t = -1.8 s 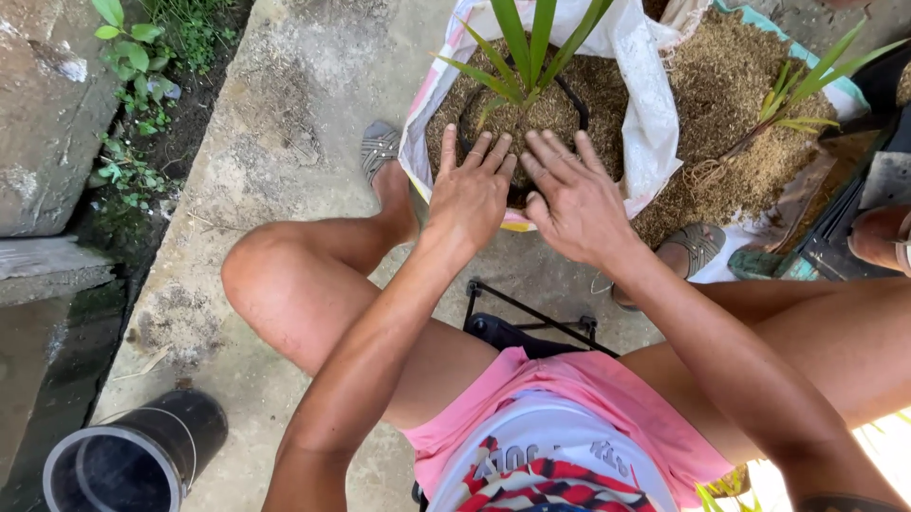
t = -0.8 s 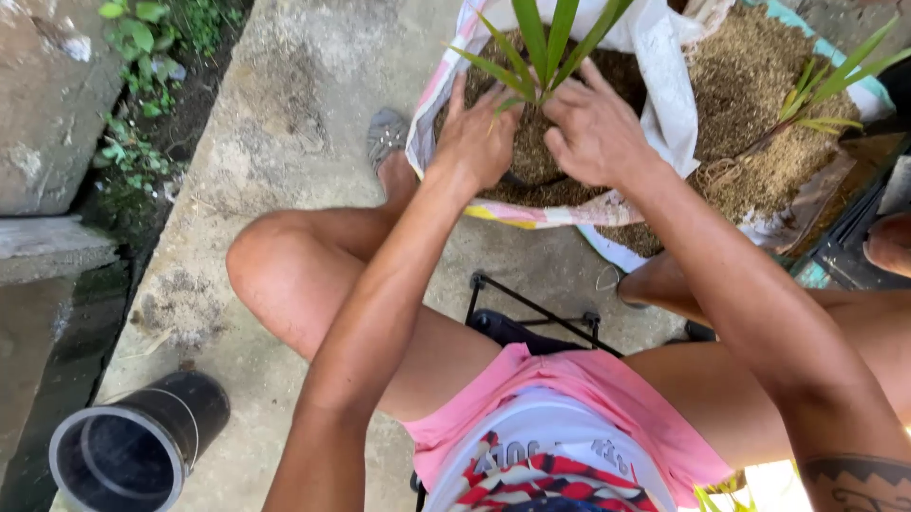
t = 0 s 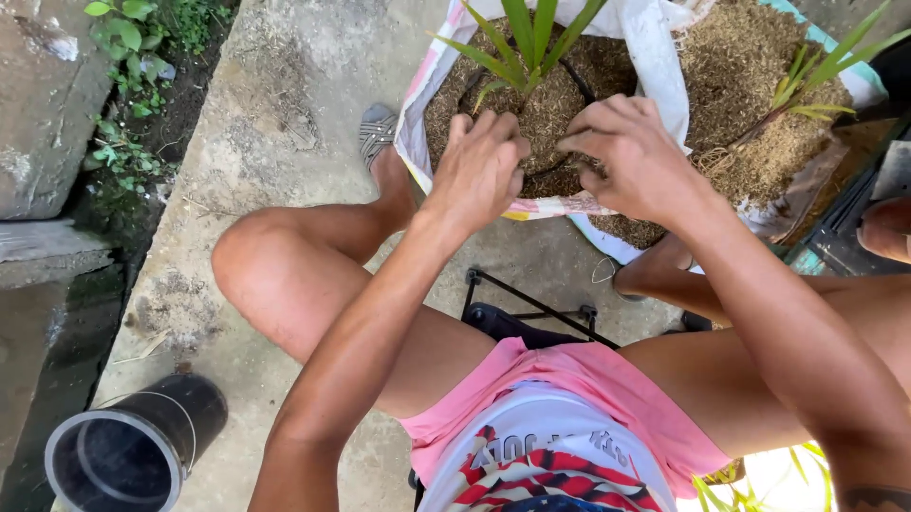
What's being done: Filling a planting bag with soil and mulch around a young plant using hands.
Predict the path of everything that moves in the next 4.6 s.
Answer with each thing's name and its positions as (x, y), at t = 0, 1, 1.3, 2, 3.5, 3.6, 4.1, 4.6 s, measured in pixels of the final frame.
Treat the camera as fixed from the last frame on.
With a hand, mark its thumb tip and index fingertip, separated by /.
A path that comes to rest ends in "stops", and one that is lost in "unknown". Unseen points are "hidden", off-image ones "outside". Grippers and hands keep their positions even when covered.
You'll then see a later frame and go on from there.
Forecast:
left hand: (505, 172)/(520, 164) (544, 174)/(557, 176) (555, 164)/(570, 112) (590, 130)/(582, 90) (530, 40)/(521, 56) (526, 40)/(513, 53) (488, 52)/(497, 50) (479, 43)/(497, 21)
right hand: (579, 171)/(561, 142) (580, 162)/(577, 160) (592, 109)/(595, 98) (602, 104)/(594, 117) (564, 105)/(545, 96) (559, 98)/(533, 76) (557, 89)/(503, 53) (569, 95)/(514, 54)

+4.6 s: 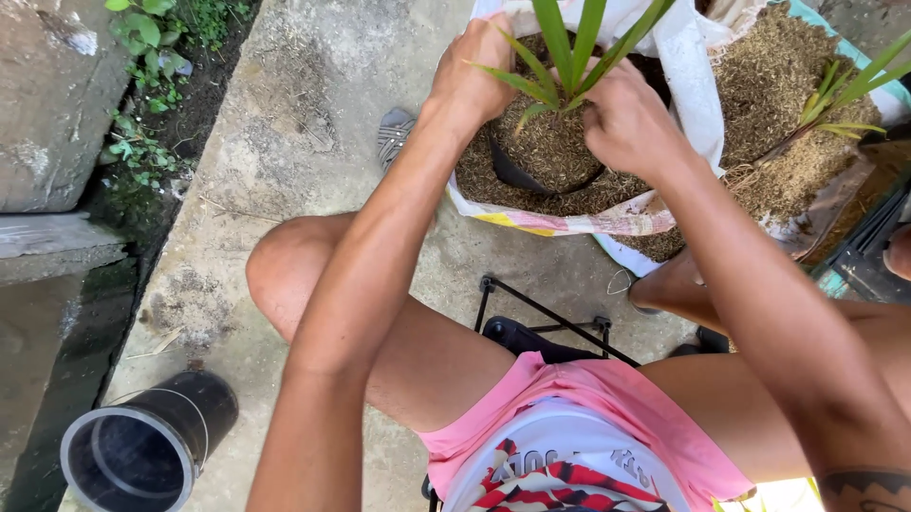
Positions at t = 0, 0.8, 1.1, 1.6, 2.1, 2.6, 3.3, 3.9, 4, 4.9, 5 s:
black planting bag with palm seedling: (548, 137) (564, 119) (565, 113) (563, 115) (557, 124) stops
left hand: (510, 54)/(528, 32) (487, 98)/(487, 95) (507, 120)/(486, 114) (508, 136)/(492, 159) (520, 166)/(509, 180) (525, 188)/(537, 174) (536, 193)/(532, 193) (542, 190)/(549, 196) (542, 191)/(549, 196) (546, 199)/(525, 126) (544, 206)/(529, 108)
right hand: (603, 113)/(548, 69) (506, 126)/(503, 91) (532, 112)/(494, 120) (531, 118)/(508, 127) (543, 183)/(527, 180) (549, 201)/(553, 198) (559, 198)/(563, 202) (579, 187)/(581, 198) (575, 193)/(580, 192) (560, 170)/(572, 107) (553, 160)/(569, 94)

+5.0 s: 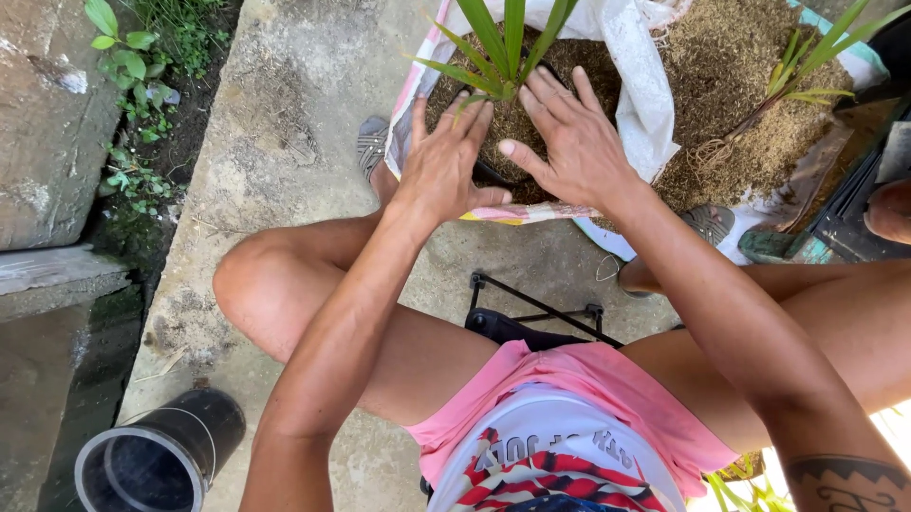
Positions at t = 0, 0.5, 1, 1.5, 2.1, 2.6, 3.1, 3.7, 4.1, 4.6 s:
handful of soil and mulch: hidden hidden hidden hidden hidden outside outside (539, 99) hidden hidden
left hand: (509, 198)/(485, 105) (494, 202)/(489, 110) (397, 5)/(401, 3) outside outside (393, 13)/outside (418, 65)/(409, 23) (407, 50)/(403, 11) (415, 40)/(415, 12) (426, 42)/(421, 13)
right hand: (503, 150)/(517, 88) (502, 146)/(512, 89) outside outside outside outside outside (572, 43)/(549, 50) (557, 49)/(541, 24) (527, 72)/(512, 54)

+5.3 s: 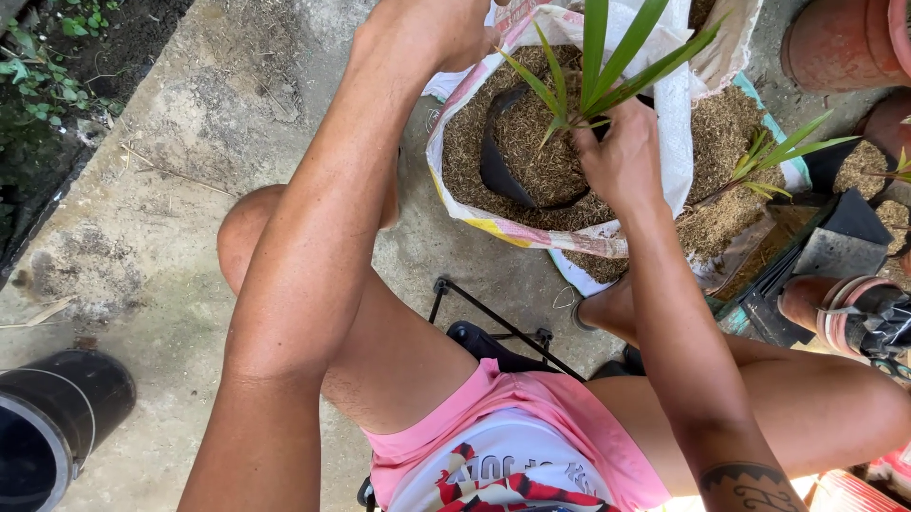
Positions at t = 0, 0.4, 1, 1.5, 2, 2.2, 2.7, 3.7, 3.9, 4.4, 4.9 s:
left hand: (500, 38)/(476, 16) (491, 36)/(469, 18) (494, 47)/(472, 27) (500, 44)/(473, 28) (488, 51)/(473, 38) (489, 58)/(465, 37) (492, 68)/(482, 37) (483, 65)/(479, 37) (483, 67)/(481, 35) (491, 74)/(490, 30) (488, 73)/(490, 19)
right hand: (576, 123)/(573, 94) (594, 137)/(568, 128) (560, 180)/(565, 164) (591, 137)/(554, 107) (590, 131)/(557, 80) (589, 148)/(582, 145) (525, 170)/(530, 144) (456, 145)/(514, 90) (447, 147)/(495, 89) (566, 162)/(572, 144) (578, 126)/(554, 101)

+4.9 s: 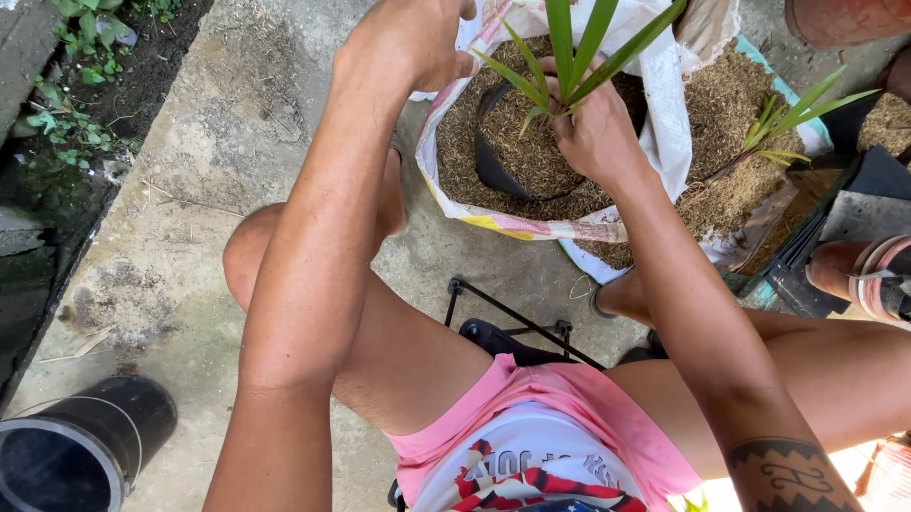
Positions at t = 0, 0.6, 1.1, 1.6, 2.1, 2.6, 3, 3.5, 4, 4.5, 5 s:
left hand: (469, 71)/(466, 18) (466, 75)/(467, 27) (465, 80)/(456, 56) (466, 82)/(460, 54) (468, 79)/(456, 54) (466, 77)/(457, 53) (451, 79)/(451, 57) (469, 77)/(462, 51) (464, 73)/(456, 56) (463, 81)/(456, 57) (450, 90)/(439, 69)
right hand: (566, 113)/(539, 90) (519, 189)/(489, 143) (580, 220)/(530, 192) (614, 206)/(565, 191) (622, 159)/(582, 143) (598, 133)/(542, 103) (608, 138)/(551, 107) (574, 161)/(560, 121) (560, 164)/(563, 118) (563, 142)/(549, 120) (567, 144)/(546, 109)

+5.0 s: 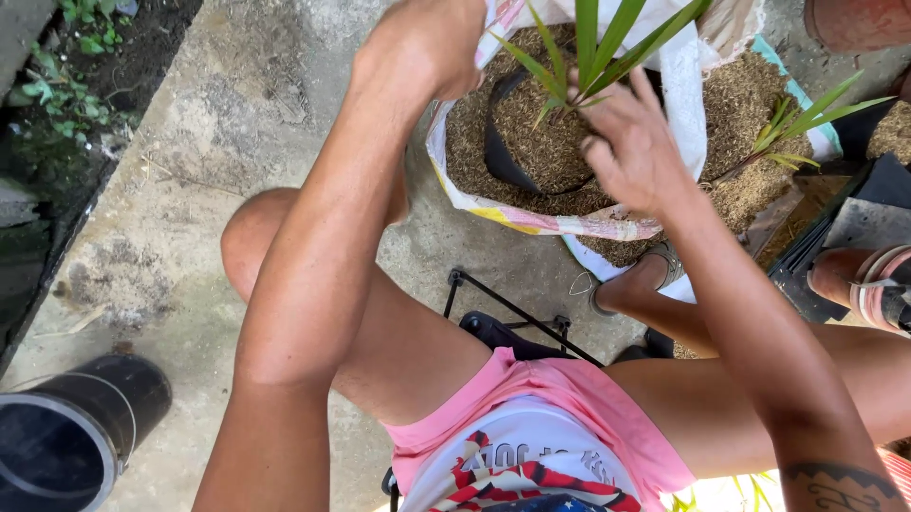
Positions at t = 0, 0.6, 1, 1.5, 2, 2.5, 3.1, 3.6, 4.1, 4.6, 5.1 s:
handful of soil and mulch: hidden hidden hidden hidden hidden hidden hidden hidden (700, 3) outside (599, 105)
left hand: (466, 74)/(457, 51) (457, 109)/(449, 82) (454, 105)/(456, 88) (485, 128)/(503, 138) (506, 115)/(505, 123) (502, 119)/(507, 109) (486, 118)/(511, 105) (494, 110)/(500, 113) (491, 120)/(492, 138) (486, 125)/(497, 127) (481, 125)/(497, 124)
right hand: (586, 136)/(564, 99) (609, 175)/(583, 131) (620, 189)/(578, 162) (571, 204)/(536, 174) (532, 188)/(508, 146) (692, 149)/(679, 121) outside outside outside outside (612, 45)/(596, 46)

